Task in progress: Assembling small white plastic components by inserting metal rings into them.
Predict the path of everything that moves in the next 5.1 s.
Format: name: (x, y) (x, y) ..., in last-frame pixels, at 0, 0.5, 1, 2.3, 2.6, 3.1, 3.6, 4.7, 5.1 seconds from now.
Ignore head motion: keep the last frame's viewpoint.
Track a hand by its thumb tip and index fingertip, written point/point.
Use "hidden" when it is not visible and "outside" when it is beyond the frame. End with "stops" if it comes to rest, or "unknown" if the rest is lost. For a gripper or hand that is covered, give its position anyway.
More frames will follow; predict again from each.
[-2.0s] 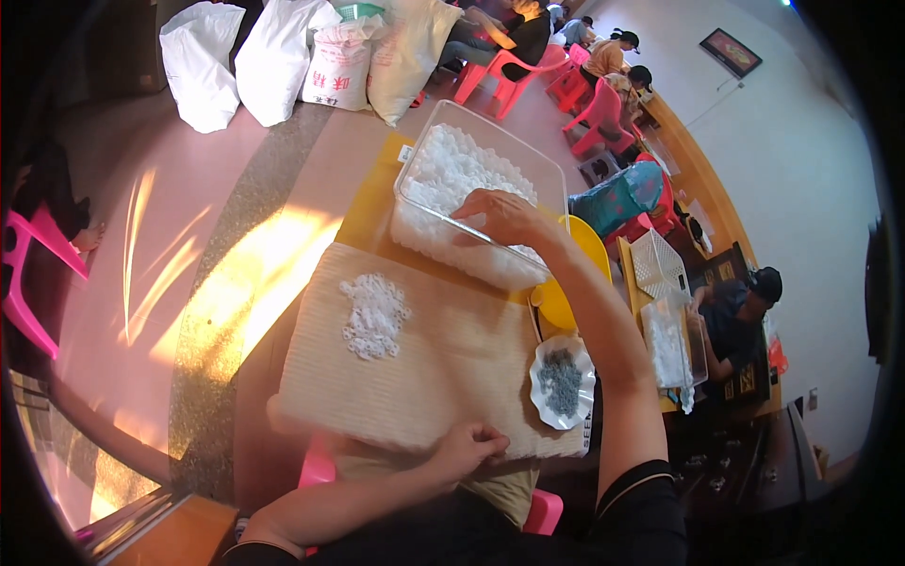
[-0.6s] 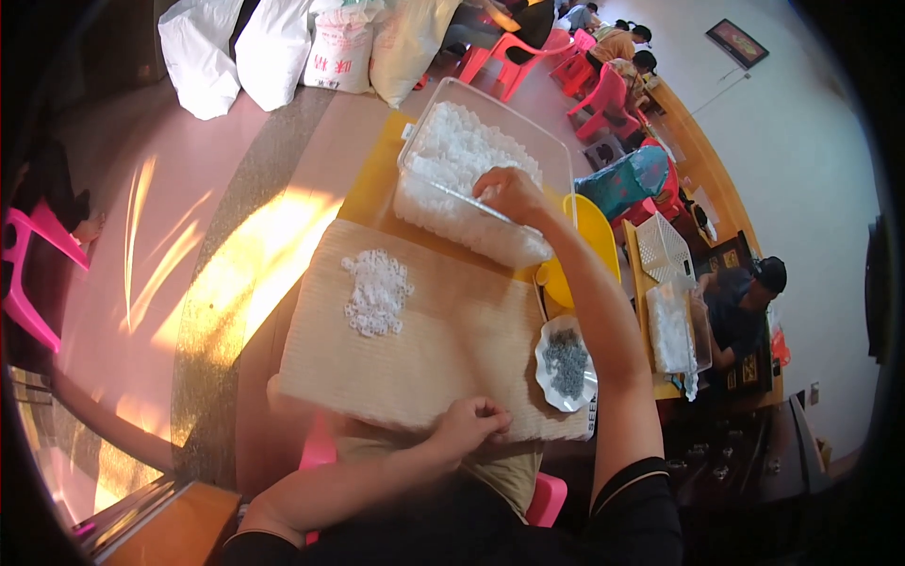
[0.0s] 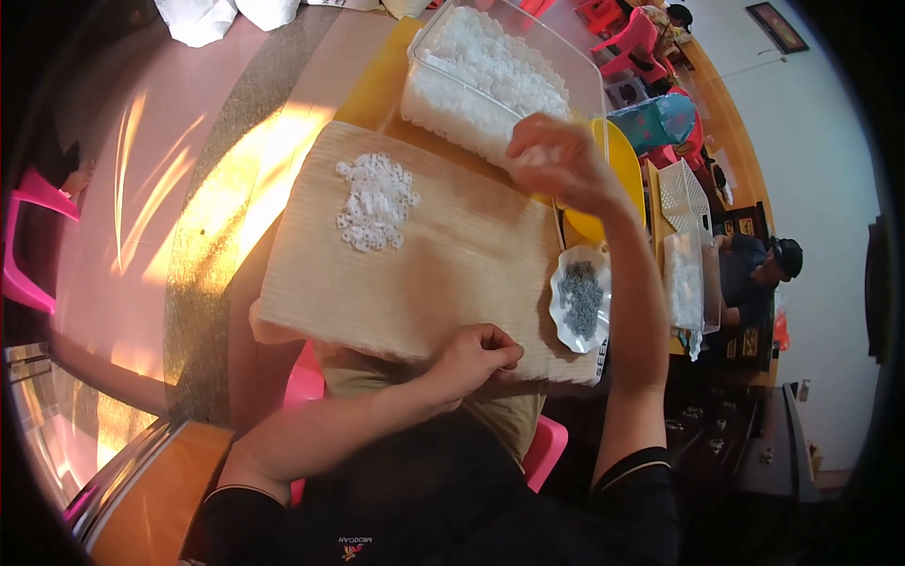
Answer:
handful of white plastic pieces: (537, 156) (476, 242) stops
left hand: (519, 352)/(515, 354) (520, 349)/(515, 353) (523, 348)/(517, 350) (518, 348)/(513, 350) (518, 348)/(513, 350) (518, 349)/(513, 349) (506, 316)/(513, 324) (508, 339)/(507, 328) (512, 341)/(510, 326)
right hand: (524, 172)/(519, 160) (468, 247)/(463, 239) (479, 256)/(473, 235) (497, 291)/(503, 277) (495, 290)/(498, 277) (487, 287)/(490, 282) (515, 317)/(514, 314) (523, 332)/(521, 324) (582, 323)/(587, 314)

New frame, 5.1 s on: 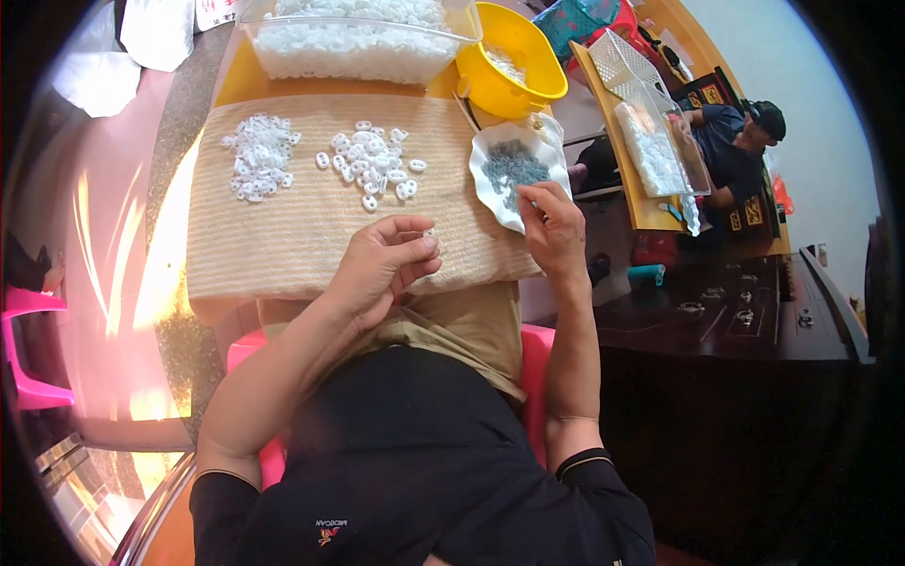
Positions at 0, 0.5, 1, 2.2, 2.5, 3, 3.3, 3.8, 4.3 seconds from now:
right hand: (523, 202)/(525, 191) (502, 223)/(512, 205) (462, 251)/(452, 237) (459, 257)/(452, 247) (460, 242)/(453, 235) (443, 233)/(438, 228) stops

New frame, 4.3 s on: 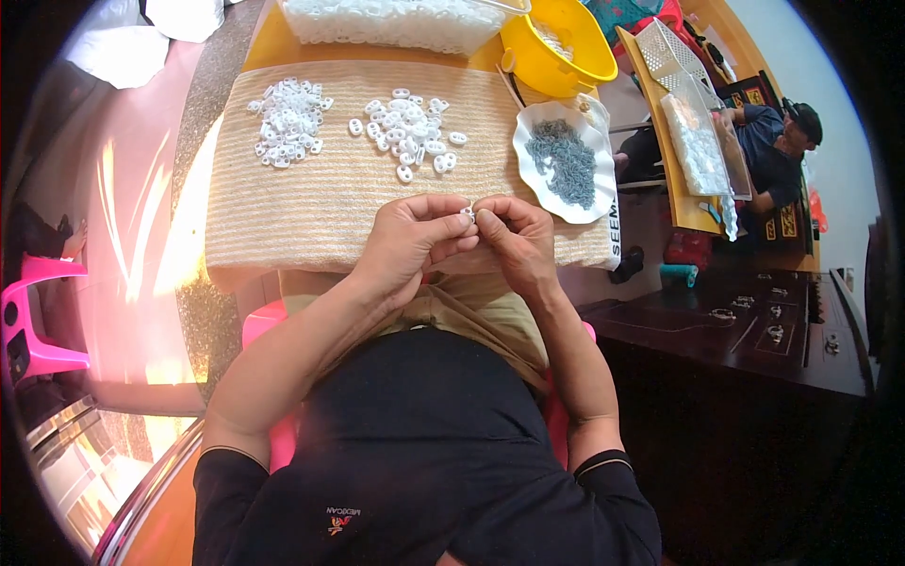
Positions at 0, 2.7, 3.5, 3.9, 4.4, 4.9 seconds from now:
white oval two-hole plastic shell: (458, 137) (458, 137) (458, 137) (479, 145) hidden hidden
right hand: (479, 214)/(473, 212) (486, 216)/(477, 213) (473, 140)/(469, 128) (467, 148)/(472, 142) (484, 167)/(484, 163) (477, 173)/(475, 160)

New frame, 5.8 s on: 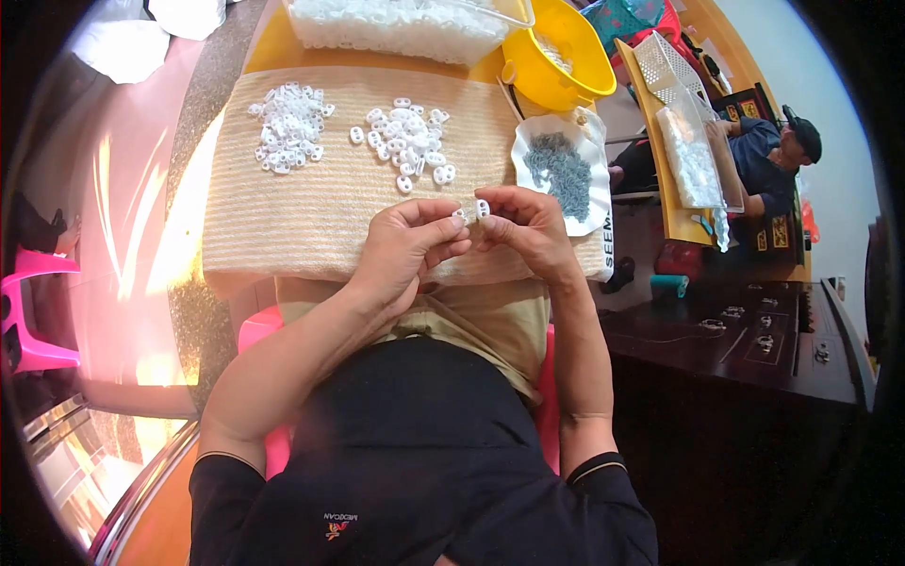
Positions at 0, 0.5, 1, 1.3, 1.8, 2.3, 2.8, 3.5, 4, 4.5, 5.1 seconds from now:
white oval two-hole plastic shell: (482, 208) (482, 213) (482, 217) (478, 219) (474, 223) (475, 223) (477, 220) (481, 228) (482, 234) (516, 187) hidden
right hand: (485, 220)/(476, 197) (485, 224)/(476, 201) (486, 229)/(477, 205) (483, 231)/(473, 207) (479, 236)/(468, 214) (481, 235)/(468, 213) (482, 232)/(468, 211) (484, 245)/(472, 219) (480, 252)/(466, 224) (515, 193)/(512, 181) (495, 147)/(492, 134)

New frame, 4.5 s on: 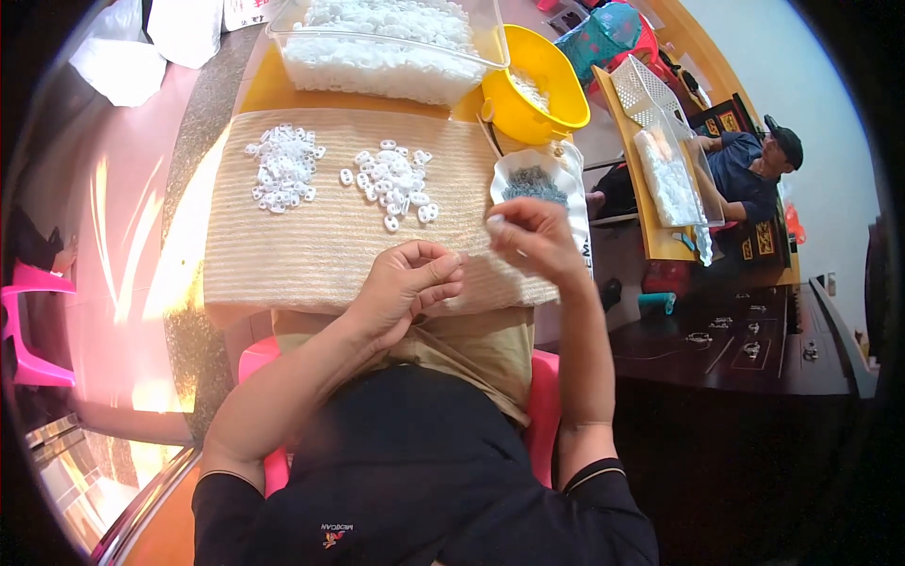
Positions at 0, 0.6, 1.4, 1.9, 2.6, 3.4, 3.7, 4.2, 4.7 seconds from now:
small white plastic insert: (421, 157) (421, 157) (421, 157) (424, 159) (440, 256) (451, 265) stops
left hand: (449, 257)/(448, 258) (451, 261)/(450, 262) (451, 262)/(450, 263) (454, 263)/(453, 264) (430, 241)/(437, 243) (440, 256)/(442, 262) stops
right hand: (495, 228)/(491, 216) (475, 185)/(472, 172) (448, 178)/(443, 167) (438, 164)/(435, 160) (447, 247)/(441, 237) (517, 242)/(529, 226) stops

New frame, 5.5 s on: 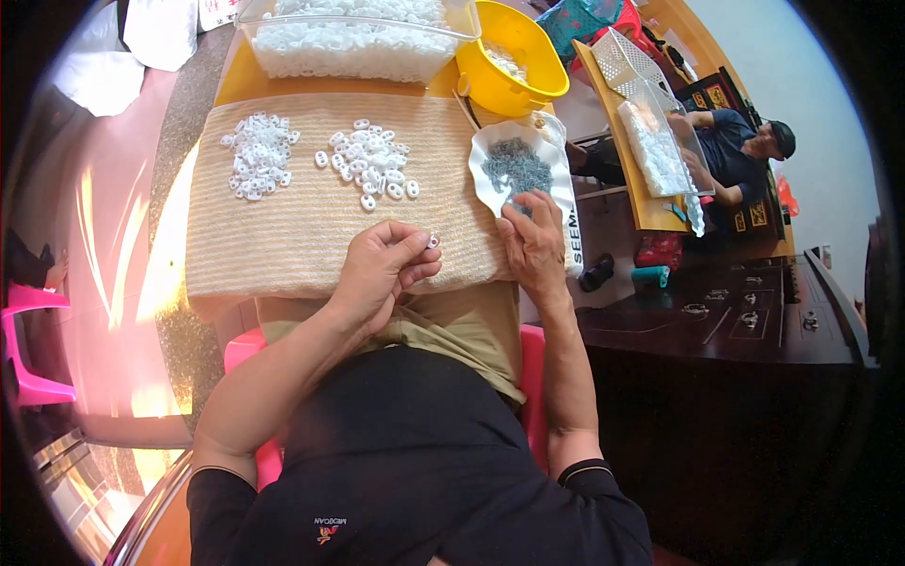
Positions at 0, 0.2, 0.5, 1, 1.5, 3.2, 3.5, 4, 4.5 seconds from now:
small metal spring ring: hidden hidden hidden hidden (452, 233) (442, 239) (443, 241) (438, 244) (444, 236)
right hand: (504, 221)/(508, 210) (507, 226)/(509, 214) (505, 228)/(508, 219) (503, 228)/(506, 223) (462, 235)/(458, 235) (449, 241)/(444, 239) (450, 243)/(444, 241) (446, 242)/(441, 246) (456, 234)/(447, 234)

